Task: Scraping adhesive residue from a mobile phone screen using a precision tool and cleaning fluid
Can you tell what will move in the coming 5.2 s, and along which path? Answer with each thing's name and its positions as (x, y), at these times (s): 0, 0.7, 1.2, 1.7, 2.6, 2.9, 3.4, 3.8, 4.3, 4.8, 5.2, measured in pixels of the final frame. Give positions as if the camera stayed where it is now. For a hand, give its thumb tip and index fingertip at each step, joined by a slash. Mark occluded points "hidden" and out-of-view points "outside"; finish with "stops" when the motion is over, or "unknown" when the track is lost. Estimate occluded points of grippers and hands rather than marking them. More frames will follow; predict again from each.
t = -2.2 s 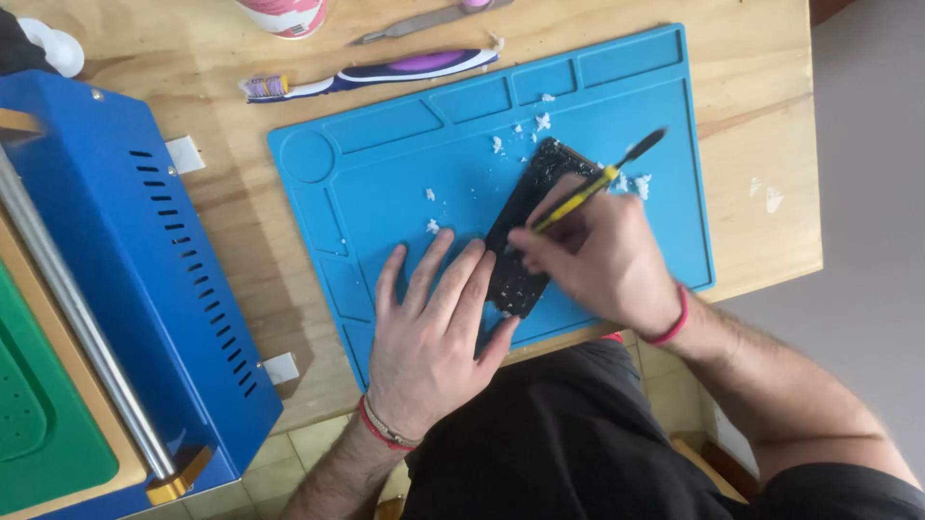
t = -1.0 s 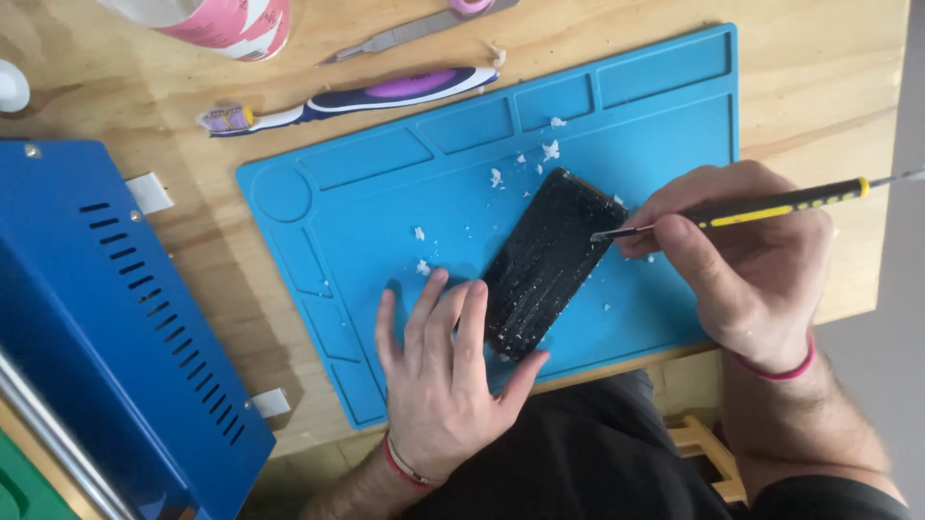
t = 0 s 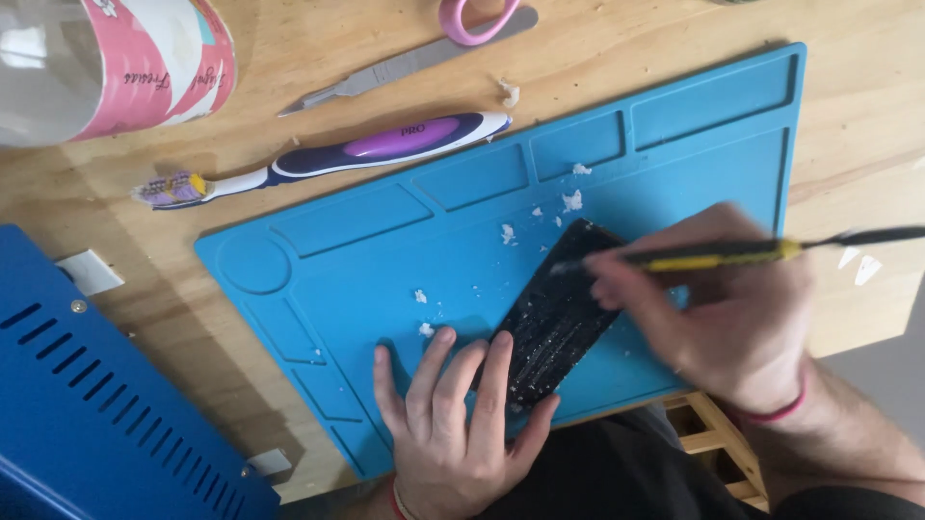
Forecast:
black phone screen: (561, 315) (561, 314) (561, 313) (560, 316) (553, 316) (551, 316) (562, 318) (573, 324) (558, 346) (526, 330) (490, 358)
black and yellow metal scraping tool: (704, 256) (740, 219) (679, 289) (695, 272) (625, 315) (647, 294) (837, 258) (901, 299) outside (923, 322) (904, 345)
left hand: (557, 394)/(506, 340) (557, 395)/(506, 340) (558, 396)/(506, 339) (558, 401)/(507, 340) (558, 404)/(504, 341) (558, 402)/(504, 342) (561, 401)/(508, 341) (522, 399)/(521, 322) (537, 360)/(651, 334) (611, 402)/(659, 395) (547, 467)/(575, 460)
right hand: (594, 277)/(626, 246) (624, 229)/(669, 220) (577, 300)/(598, 269) (594, 272)/(618, 257) (544, 323)/(559, 311) (553, 308)/(581, 285) (697, 226)/(745, 218) (762, 289)/(802, 252) (829, 326)/(840, 303) (827, 312)/(835, 288) (809, 333)/(820, 315)

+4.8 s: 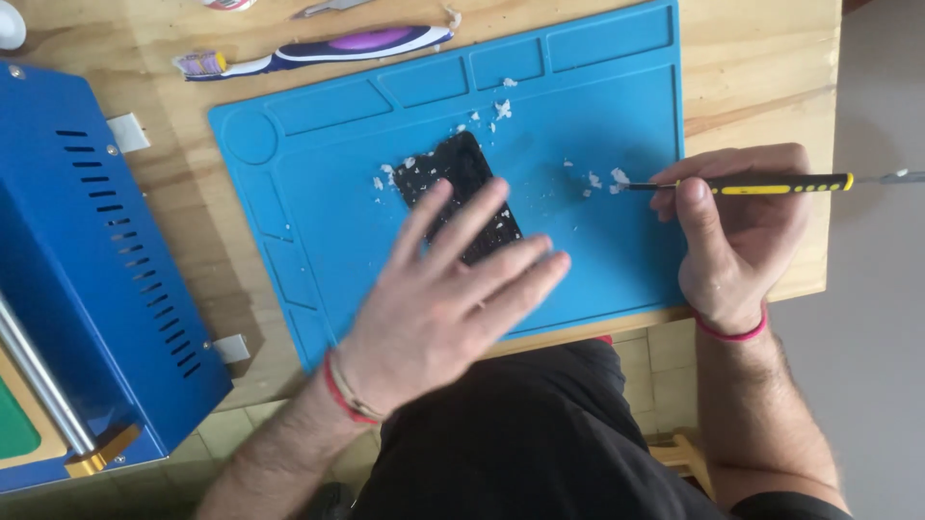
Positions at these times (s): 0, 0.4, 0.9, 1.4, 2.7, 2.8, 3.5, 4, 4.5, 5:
black phone screen: (460, 207) (431, 238) (422, 224) stops
black and yellow metal scraping tool: (766, 183) (752, 201) (544, 173) (538, 206) (536, 195) (537, 190) (506, 244) (502, 256) (523, 218) (527, 208)
left hand: (535, 295)/(563, 258) (473, 347)/(497, 337) (441, 308)/(353, 242) (425, 318)/(383, 240) (424, 317)/(394, 249) stops
right hand: (691, 177)/(708, 174) (680, 197)/(697, 197) (491, 219)/(502, 201) (474, 248)/(495, 221) (471, 255)/(492, 236) (474, 233)/(499, 217) (451, 290)/(471, 265) (449, 296)/(466, 276) (460, 254)/(483, 235) (464, 241)/(493, 225)

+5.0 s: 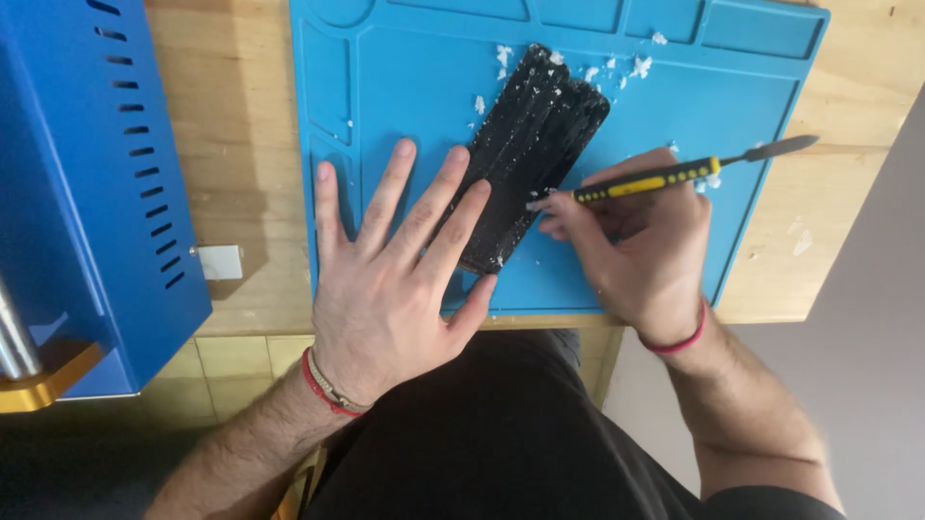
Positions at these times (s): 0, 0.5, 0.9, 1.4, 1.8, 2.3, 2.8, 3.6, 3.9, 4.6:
black and yellow metal scraping tool: (643, 181) (612, 211) (654, 184) (651, 172) (622, 198) (667, 158) (574, 229) (616, 191) (605, 201) (645, 182)
right hand: (552, 198)/(593, 189) (526, 237)/(556, 220) (555, 190)/(595, 187) (549, 188)/(595, 180) (524, 218)/(562, 201) (562, 170)/(606, 164) (503, 258)/(523, 243) (526, 210)/(562, 195) (516, 228)/(549, 210) (549, 200)/(588, 189)

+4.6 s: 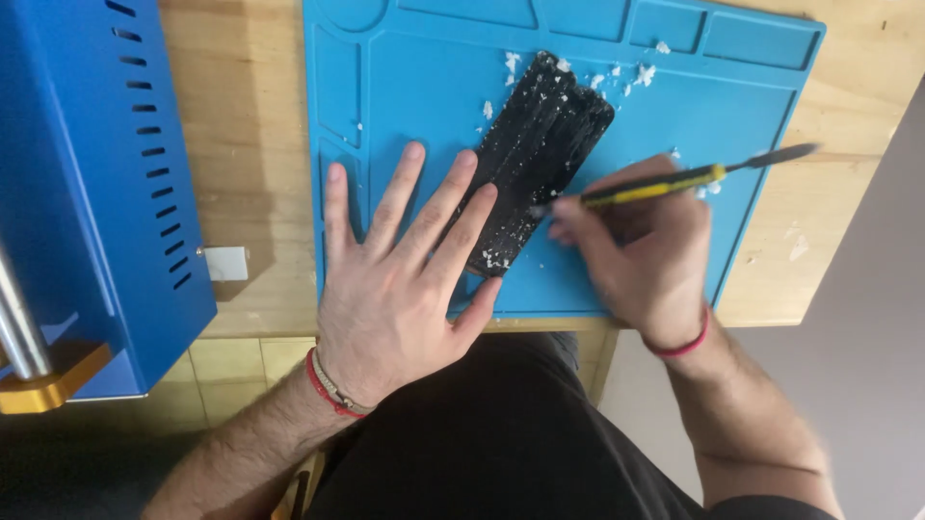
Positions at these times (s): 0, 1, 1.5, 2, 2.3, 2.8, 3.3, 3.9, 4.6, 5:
black and yellow metal scraping tool: (649, 188) (605, 230) (593, 255) (600, 248) (588, 254) (616, 230) (654, 191) (653, 174) (572, 230) (607, 191)
right hand: (554, 205)/(593, 194) (526, 256)/(550, 241) (521, 272)/(541, 259) (517, 272)/(546, 251) (515, 274)/(535, 262) (529, 255)/(562, 236) (559, 200)/(599, 195) (556, 184)/(596, 178) (500, 252)/(522, 241) (516, 221)/(549, 203)

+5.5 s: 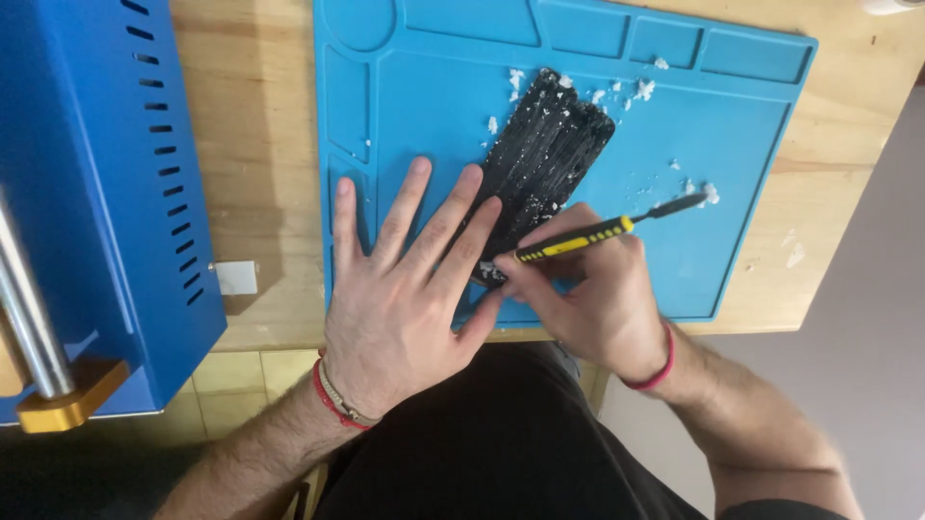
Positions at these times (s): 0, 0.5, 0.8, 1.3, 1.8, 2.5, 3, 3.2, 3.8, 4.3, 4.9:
black and yellow metal scraping tool: (571, 241) (643, 179) (637, 179) (627, 177) (570, 228) (630, 166) (555, 235) (597, 193) (601, 185) (636, 149) (599, 179)
left hand: (512, 283)/(496, 204) (509, 286)/(497, 202) (506, 287)/(497, 203) (505, 287)/(497, 202) (506, 278)/(453, 195) stops
right hand: (502, 267)/(523, 247) (544, 194)/(589, 184) (536, 197)/(584, 188) (527, 208)/(571, 189) (499, 258)/(525, 238) (532, 192)/(573, 178) (496, 246)/(519, 230) (507, 221)/(540, 203) (509, 214)/(541, 197) (537, 171)/(579, 158) (509, 209)/(541, 195)

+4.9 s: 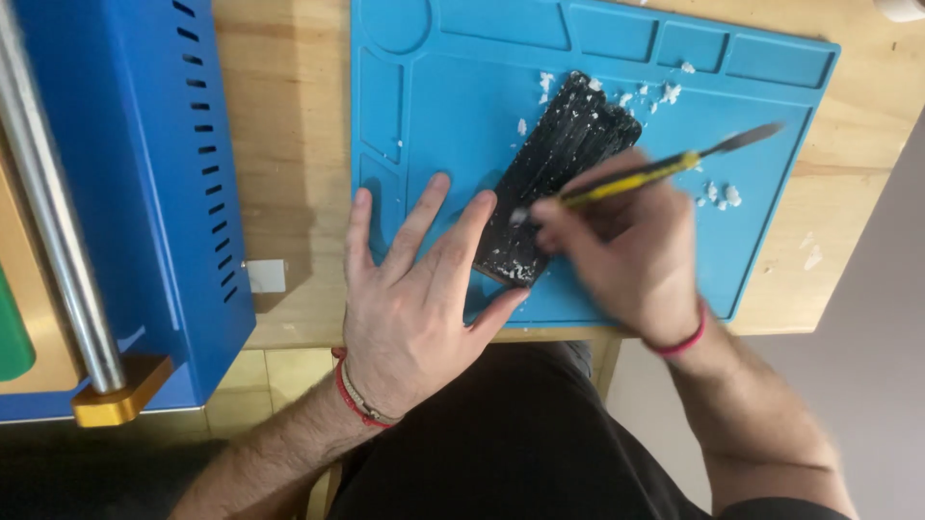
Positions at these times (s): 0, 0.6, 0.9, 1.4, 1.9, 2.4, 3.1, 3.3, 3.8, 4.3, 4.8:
black phone screen: (555, 179) (554, 179) (554, 183) (553, 180) (551, 179) (552, 182) (558, 182) (558, 182) (568, 194) (552, 199) (556, 193)
black and yellow metal scraping tool: (627, 181) (648, 158) (614, 185) (567, 218) (582, 196) (749, 156) (830, 181) (828, 250) (827, 267) (808, 256) (751, 204)
left hand: (533, 277)/(486, 197) (532, 275)/(486, 200) (532, 279)/(488, 201) (535, 283)/(488, 200) (534, 282)/(472, 192) (539, 297)/(473, 197) (587, 360)/(591, 312) (597, 331)/(564, 237) (634, 315)/(561, 307) (609, 286)/(653, 191) (616, 262)/(644, 192)
right hand: (536, 210)/(568, 196) (549, 182)/(590, 170) (525, 212)/(555, 197) (498, 250)/(513, 232) (501, 223)/(528, 208) (633, 149)/(682, 154) (713, 168)/(726, 161) (736, 224)/(751, 226) (737, 238)/(768, 241) (719, 235)/(750, 233) (666, 212)/(678, 203)

